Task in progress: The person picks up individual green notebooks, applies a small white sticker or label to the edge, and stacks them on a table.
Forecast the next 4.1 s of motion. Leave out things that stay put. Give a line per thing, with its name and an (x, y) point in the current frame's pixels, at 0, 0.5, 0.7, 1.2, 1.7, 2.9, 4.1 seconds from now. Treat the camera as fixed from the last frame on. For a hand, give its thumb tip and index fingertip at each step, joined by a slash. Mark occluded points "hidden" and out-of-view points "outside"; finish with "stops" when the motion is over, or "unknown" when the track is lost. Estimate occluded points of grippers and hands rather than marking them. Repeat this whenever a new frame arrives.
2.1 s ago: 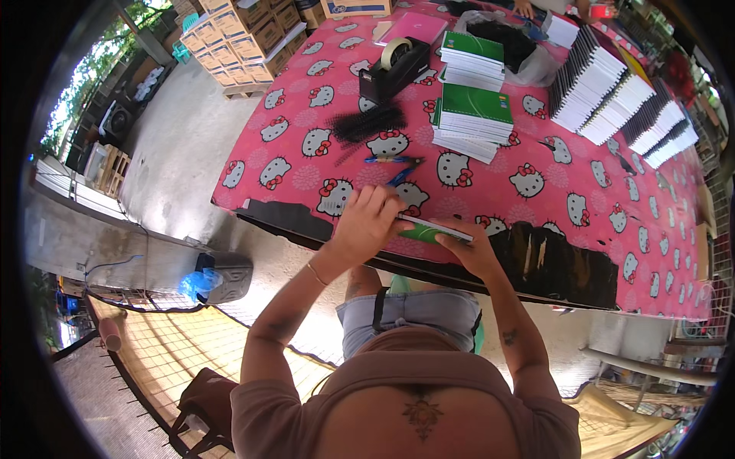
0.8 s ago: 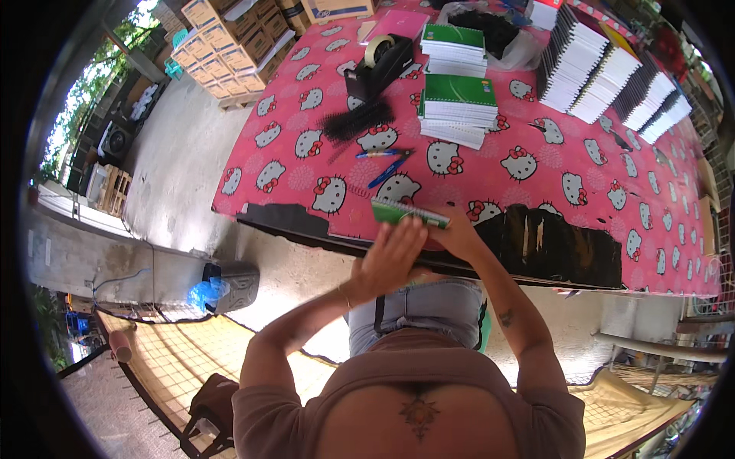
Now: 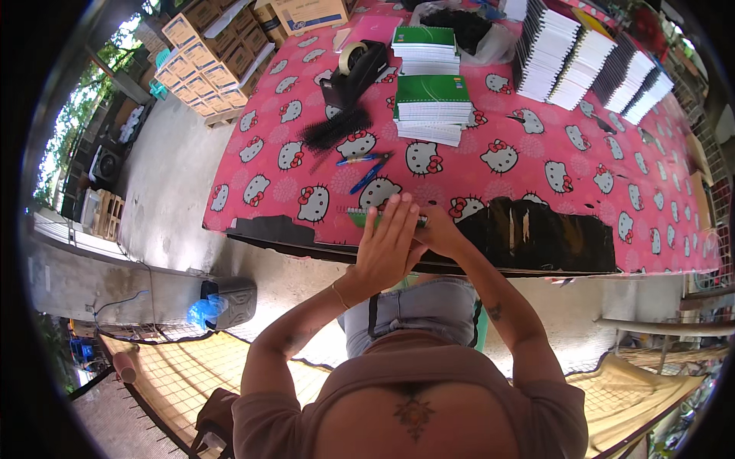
green notebook: (386, 218) (389, 220) (399, 223) (533, 179) stops
green notebook: (433, 90) (433, 90) (433, 90) (429, 86) (423, 212) (417, 217) (419, 220)
black spiral coil: (384, 212) (447, 196) (469, 190) (517, 178) stops
left hand: (423, 240)/(413, 201) (413, 221)/(412, 209) (415, 221)/(417, 208) (424, 107)/(432, 90) (342, 131)/(339, 127) (379, 214)/(377, 199) (414, 228)/(389, 182)
right hand: (405, 231)/(400, 217) (431, 219)/(427, 210) (433, 211)/(434, 191) (534, 182)/(556, 157) (436, 223)/(439, 203) (429, 222)/(422, 209) (427, 227)/(418, 210)

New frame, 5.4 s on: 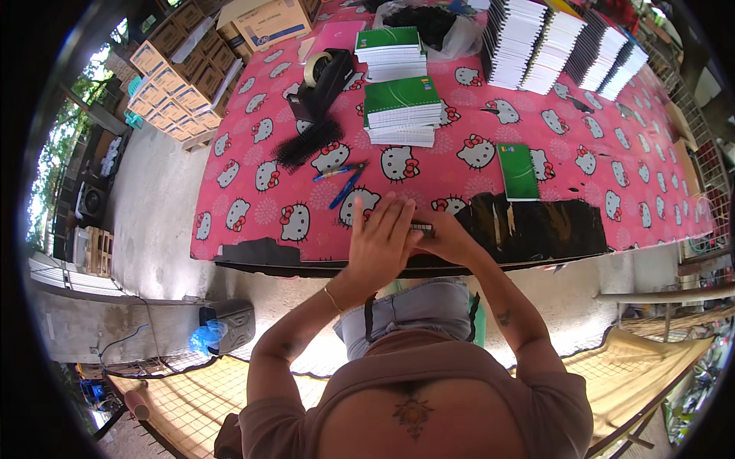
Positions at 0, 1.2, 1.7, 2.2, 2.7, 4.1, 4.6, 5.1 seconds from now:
green notebook: (402, 228) (466, 204) (512, 169) stops
green notebook: (401, 94) (401, 94) (401, 96) (418, 214) (411, 213) (412, 222) (409, 223) (409, 217)
black spiral coil: (402, 225) (466, 201) (494, 168) stops
black spiral coil: hidden hidden hidden hidden (344, 206) (349, 206) (374, 207) (382, 209)
left hand: (421, 240)/(412, 210) (446, 199)/(459, 181) (390, 130)/(401, 109) (318, 148)/(315, 140) (356, 212)/(356, 198) (405, 254)/(384, 210) (414, 256)/(390, 207) (424, 261)/(413, 212)
right hand: (410, 242)/(403, 218) (483, 217)/(484, 199) (493, 196)/(508, 167) (430, 221)/(433, 198) (422, 222)/(418, 209) (419, 225)/(413, 210) stops

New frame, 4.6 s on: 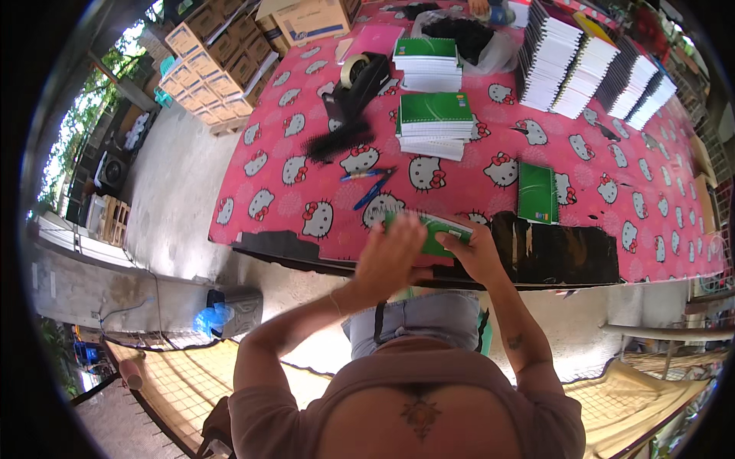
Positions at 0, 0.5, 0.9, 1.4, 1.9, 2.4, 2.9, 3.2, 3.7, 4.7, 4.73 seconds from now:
green notebook: (430, 233) (430, 227) (426, 235) (427, 234) (428, 238) (533, 186) (540, 189) stops
green notebook: (435, 108) (435, 108) (435, 108) (435, 108) (435, 108) (432, 108) (452, 232) (439, 226) (436, 224) (436, 229) (437, 230)
black spiral coil: (397, 213) (404, 216) (425, 231) (472, 215) (519, 199) (562, 183) (522, 187) stops
left hand: (430, 266)/(412, 216) (439, 271)/(434, 223) (450, 245)/(441, 196) (444, 238)/(445, 226) (443, 240)/(444, 228) (446, 132)/(446, 111) (438, 212)/(442, 203) (348, 140)/(347, 135) (388, 220)/(391, 207) (412, 221)/(408, 189) (415, 229)/(408, 193)
right hand: (436, 239)/(430, 223) (437, 238)/(430, 223) (434, 247)/(429, 228) (463, 237)/(459, 223) (461, 241)/(463, 233) (543, 192)/(553, 173) (463, 237)/(473, 209) (447, 233)/(448, 214) (447, 233)/(441, 216) stops

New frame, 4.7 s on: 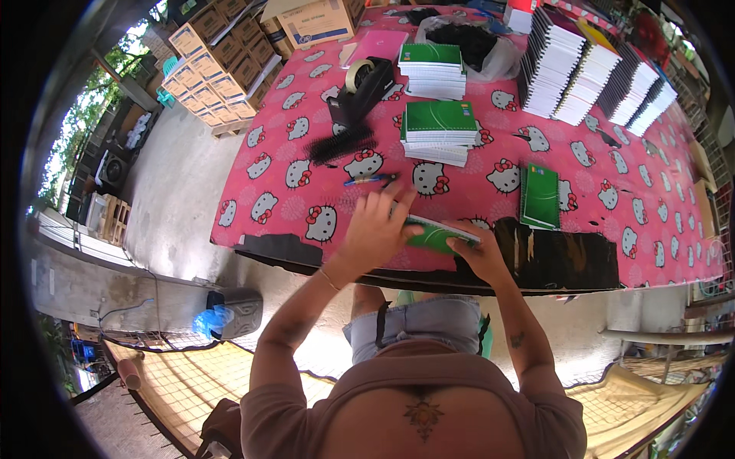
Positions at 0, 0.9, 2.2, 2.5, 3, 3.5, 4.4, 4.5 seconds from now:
green notebook: (439, 235) (433, 234) (436, 243) (431, 241) (429, 236) (430, 244) (540, 193) (540, 193)
green notebook: (440, 116) (440, 116) (440, 116) (440, 116) (440, 116) (440, 116) (465, 233) (457, 231)
black spiral coil: (375, 207) (413, 221) hidden hidden (413, 227) (455, 212) (522, 188) (522, 188)
left hand: (418, 234)/(412, 198) (436, 266)/(425, 219) (446, 238)/(448, 226) (451, 240)/(452, 233) (453, 243)/(453, 230) (450, 248)/(453, 236) (448, 212)/(454, 196) (421, 206)/(425, 187)
right hand: (450, 241)/(444, 223) (444, 244)/(437, 227) (446, 249)/(447, 232) (465, 245)/(465, 236) (464, 248)/(466, 240) (463, 245)/(465, 237) (478, 237)/(491, 206) (470, 241)/(478, 217)

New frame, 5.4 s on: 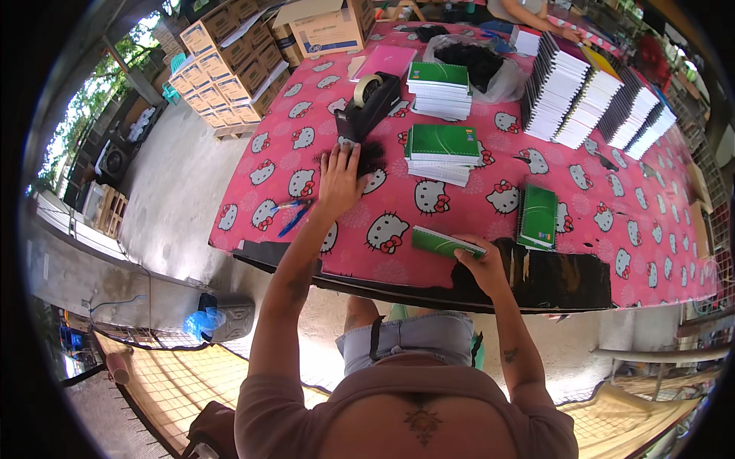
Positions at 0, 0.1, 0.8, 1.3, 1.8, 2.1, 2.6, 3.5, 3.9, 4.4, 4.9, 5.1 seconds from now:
green notebook: (448, 244) (445, 245) (443, 243) (443, 245) (444, 245) (443, 246) (443, 247) (439, 250) (431, 252) stops
black spiral coil: hidden hidden (353, 185) (380, 235) (378, 232) (378, 228) (383, 228) (395, 231) (400, 243) (406, 249) (424, 250) (419, 250)
left hand: (364, 169)/(359, 152) (357, 161)/(350, 149) (368, 187)/(369, 174) (398, 239)/(401, 228) (398, 230)/(397, 236) (400, 225)/(395, 232) (407, 234)/(404, 227) (423, 272)/(413, 227) (433, 283)/(429, 241) (442, 291)/(441, 247) (451, 272)/(450, 238) (448, 262)/(453, 247)
right hand: (456, 253)/(453, 241) (454, 253)/(451, 241) (450, 255)/(446, 237) (448, 254)/(446, 241) (449, 254)/(447, 241) (449, 254)/(447, 242) (449, 254)/(447, 242) (439, 255)/(436, 243) (435, 261)/(430, 246) (435, 265)/(430, 250) (440, 268)/(438, 248) (461, 265)/(461, 248)

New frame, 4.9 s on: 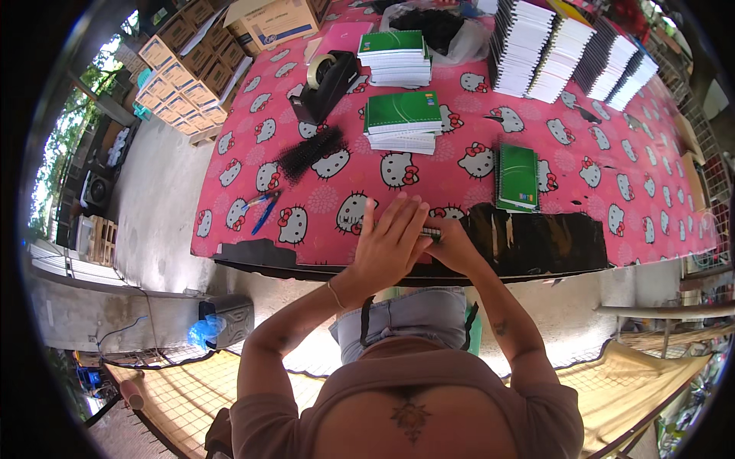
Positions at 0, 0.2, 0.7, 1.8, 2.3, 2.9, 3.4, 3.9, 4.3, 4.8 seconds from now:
green notebook: (408, 231) (406, 232) (405, 233) (516, 176) stops
green notebook: (403, 109) (403, 109) (403, 109) (426, 215) (420, 217) (422, 216) (422, 219) (416, 227) (423, 227) (422, 228)
black spiral coil: (397, 227) (392, 229) hidden (497, 176) stops
black spiral coil: hidden hidden hidden hidden (335, 192) (353, 211) (354, 205) (351, 215) (353, 212) (356, 212)
left hand: (429, 248)/(423, 212) (424, 237)/(427, 221) (422, 239)/(425, 224) (327, 142)/(319, 132) (347, 190)/(348, 177) (371, 213)/(374, 203) (377, 206)/(377, 200) (380, 221)/(380, 206) (384, 222)/(387, 204) (389, 228)/(389, 211)
right hand: (419, 245)/(414, 224) (439, 239)/(437, 221) (439, 231)/(443, 217) (438, 222)/(445, 199) (428, 226)/(423, 209) (430, 226)/(422, 210) (431, 228)/(424, 212) (427, 234)/(420, 216) stops

